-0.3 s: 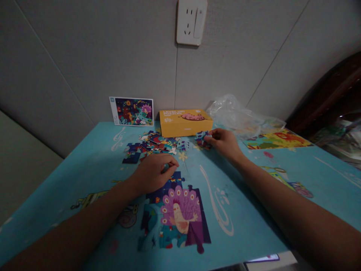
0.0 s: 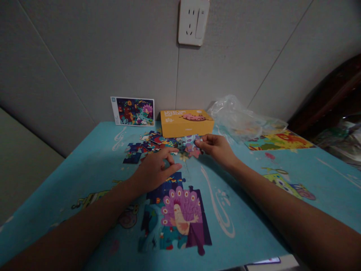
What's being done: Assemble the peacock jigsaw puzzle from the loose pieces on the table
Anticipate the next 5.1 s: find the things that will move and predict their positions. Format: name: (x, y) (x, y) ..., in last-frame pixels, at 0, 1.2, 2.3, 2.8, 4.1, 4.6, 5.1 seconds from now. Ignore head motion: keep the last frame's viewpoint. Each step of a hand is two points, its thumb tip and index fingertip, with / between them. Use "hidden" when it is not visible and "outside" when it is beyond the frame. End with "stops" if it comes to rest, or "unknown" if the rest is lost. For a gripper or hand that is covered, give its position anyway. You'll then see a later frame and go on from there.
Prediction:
blue and pink puzzle piece: (192, 147) (179, 160) (179, 160) (207, 141) hidden hidden hidden
left hand: (179, 166)/(178, 154) (177, 159)/(173, 166) (176, 160)/(173, 166) (160, 143)/(153, 136) (155, 142)/(153, 138) (162, 147)/(162, 145) (168, 152)/(168, 152)
right hand: (193, 143)/(201, 147) (187, 155)/(188, 153) (180, 160)/(184, 162) (206, 146)/(210, 138) (196, 151)/(199, 145) (196, 151)/(203, 149) (197, 151)/(201, 145)

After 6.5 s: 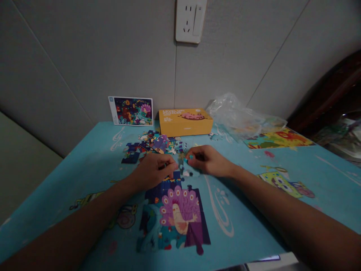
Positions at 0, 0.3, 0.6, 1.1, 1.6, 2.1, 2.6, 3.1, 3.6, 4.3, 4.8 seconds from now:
purple patterned puzzle piece: (161, 142) (161, 142) (161, 142) (161, 142) (161, 142) (161, 142) (161, 142) (161, 142) (161, 142) (159, 146) (179, 144)
teal and white puzzle piece: (186, 163) (201, 143) (199, 146) (199, 146) hidden hidden hidden hidden hidden hidden hidden
light blue spotted puzzle piece: (182, 146) (182, 146) (182, 146) (182, 146) (182, 146) (182, 151) (185, 175) (186, 176) (189, 180) hidden hidden
left hand: (176, 166)/(173, 176) (176, 167)/(173, 176) (176, 168)/(173, 177) (176, 167)/(173, 176) (169, 153)/(170, 154) (170, 155)/(172, 156) (173, 163)/(175, 166) (177, 173)/(177, 174) (178, 175)/(175, 180) (161, 150)/(153, 144) (162, 151)/(156, 150)
right hand: (189, 162)/(189, 163) (206, 142)/(207, 137) (211, 138)/(217, 133) (213, 138)/(212, 134) (185, 153)/(185, 150) (185, 152)/(183, 145) (183, 168)/(182, 168) (182, 167)/(180, 164) (180, 173)/(180, 173) (195, 144)/(195, 142) (180, 158)/(179, 152)

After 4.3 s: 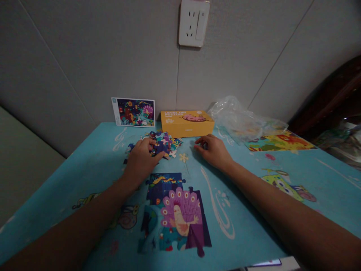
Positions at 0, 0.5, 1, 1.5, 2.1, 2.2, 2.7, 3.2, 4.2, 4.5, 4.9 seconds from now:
purple patterned puzzle piece: (161, 147) (181, 146) (198, 145) hidden hidden hidden hidden hidden hidden hidden hidden
teal and pink puzzle piece: hidden hidden hidden hidden (189, 146) (198, 144) hidden hidden hidden hidden hidden
reddish brown puzzle piece: hidden hidden hidden hidden (173, 151) (173, 151) (173, 152) (199, 145) hidden hidden hidden
red and blue puzzle piece: hidden hidden hidden hidden hidden hidden hidden hidden (166, 145) (167, 148) (179, 160)
left hand: (163, 151)/(155, 145) (164, 153)/(158, 151) (165, 151)/(164, 143) (163, 150)/(163, 153) (170, 156)/(171, 144) (168, 156)/(168, 147) (169, 159)/(166, 157) (168, 154)/(161, 141) (163, 151)/(164, 145) (164, 152)/(164, 154) (170, 161)/(175, 154)
right hand: (196, 146)/(196, 144) (182, 159)/(180, 153) (203, 141)/(204, 145) (195, 146)/(195, 144) (195, 143)/(195, 148) (202, 142)/(203, 146) (185, 154)/(184, 146) (204, 143)/(201, 146) (206, 142)/(210, 134) (196, 147)/(194, 144) (180, 167)/(179, 150)

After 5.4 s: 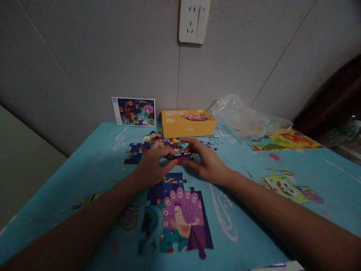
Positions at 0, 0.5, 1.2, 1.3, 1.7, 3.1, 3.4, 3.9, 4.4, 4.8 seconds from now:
red and blue puzzle piece: (180, 157) (188, 158) (197, 143) (201, 143) hidden hidden hidden hidden hidden hidden
turquoise patterned puzzle piece: hidden hidden hidden hidden hidden (157, 140) (176, 152) (201, 144) (199, 146) hidden
left hand: (175, 160)/(177, 157) (179, 165)/(179, 168) (172, 154)/(173, 149) (166, 152)/(167, 146) (162, 151)/(161, 146) (158, 146)/(154, 130) (175, 158)/(177, 142) (160, 151)/(153, 140) (153, 148)/(153, 137) (151, 136)/(152, 138)
right hand: (185, 162)/(181, 143) (187, 150)/(191, 138) (201, 140)/(198, 137) (207, 140)/(204, 137) (198, 145)/(197, 143) (191, 149)/(190, 150) (184, 154)/(183, 155) (210, 140)/(209, 143) (203, 140)/(203, 136) (190, 147)/(189, 146)

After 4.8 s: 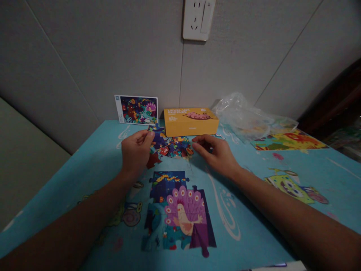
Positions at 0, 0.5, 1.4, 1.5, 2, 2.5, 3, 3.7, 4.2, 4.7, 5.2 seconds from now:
dark leafy puzzle piece: (153, 130) (206, 142) (202, 144) (202, 144) (202, 144) hidden hidden hidden hidden hidden hidden
plain indigo puzzle piece: hidden (159, 141) (155, 140) (154, 140) (154, 137) (181, 156) (208, 138) hidden hidden hidden hidden
navy multicolored puzzle piece: hidden hidden hidden hidden hidden hidden hidden hidden (164, 148) (187, 147) (203, 143)
left hand: (154, 134)/(155, 137) (158, 145)/(157, 139) unknown
right hand: (193, 145)/(192, 145) (212, 136)/(212, 140) (207, 141)/(206, 139) (209, 140)/(207, 138) (207, 139)/(202, 138) (186, 159)/(183, 154) (215, 135)/(213, 139) (184, 162)/(180, 153) (187, 158)/(185, 152) (196, 143)/(194, 148) (208, 137)/(211, 134)

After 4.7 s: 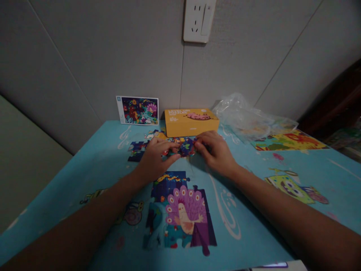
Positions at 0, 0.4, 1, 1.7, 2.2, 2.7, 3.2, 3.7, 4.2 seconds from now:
navy multicolored puzzle piece: (188, 147) (204, 143) hidden hidden hidden hidden hidden hidden hidden
dark red and orange puzzle piece: hidden (188, 152) (185, 154) (203, 145) (203, 149) hidden hidden hidden hidden
purple and white puzzle piece: hidden (176, 149) (176, 149) (176, 149) (205, 134) hidden hidden hidden hidden
orange patterned puzzle piece: hidden hidden hidden hidden (185, 143) (184, 144) (192, 148) (201, 143) hidden
left hand: (177, 155)/(178, 148) (173, 157)/(168, 148) (172, 156)/(169, 152) (172, 154)/(170, 157) (174, 156)/(175, 147) (170, 155)/(172, 149) stops
right hand: (197, 143)/(195, 148) (209, 137)/(211, 134) (187, 159)/(185, 150) (210, 138)/(208, 137) (206, 136)/(204, 130) (185, 156)/(182, 146) (195, 154)/(196, 150) (204, 148)/(204, 144) (190, 154)/(189, 150)

